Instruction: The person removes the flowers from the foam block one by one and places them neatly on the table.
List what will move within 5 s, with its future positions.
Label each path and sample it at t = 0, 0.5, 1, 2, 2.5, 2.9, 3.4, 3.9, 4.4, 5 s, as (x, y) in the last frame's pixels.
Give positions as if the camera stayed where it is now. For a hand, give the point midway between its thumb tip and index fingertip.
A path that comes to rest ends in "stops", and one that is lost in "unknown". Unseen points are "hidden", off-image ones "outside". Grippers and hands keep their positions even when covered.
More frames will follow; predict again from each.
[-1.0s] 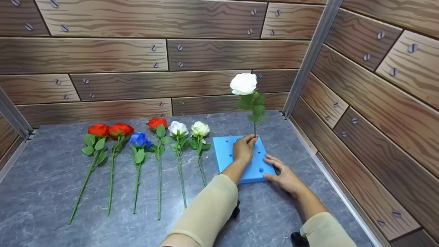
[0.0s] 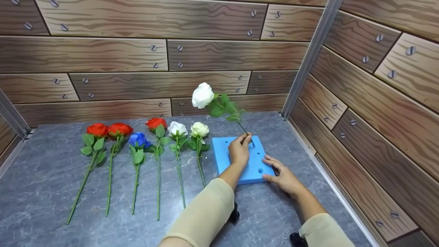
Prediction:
white rose with leafy green stem: (228, 111) (233, 106) (234, 101) (223, 106) (219, 107) (211, 109) (199, 114) (189, 118) (183, 126) (167, 133)
left hand: (257, 138) (262, 137) (260, 137) (241, 146) (234, 149) (225, 150) (209, 154) (198, 158) (190, 165) (174, 171)

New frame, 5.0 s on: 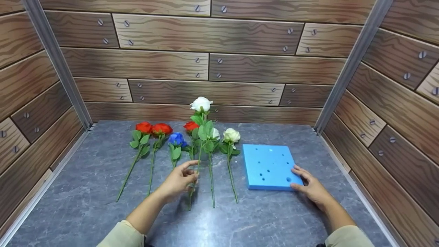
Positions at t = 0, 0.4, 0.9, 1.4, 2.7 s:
white rose with leafy green stem: (204, 134) (188, 134) (174, 138) (158, 143) (116, 150)
left hand: (207, 169) (191, 165) (176, 167) (160, 169) (118, 174)

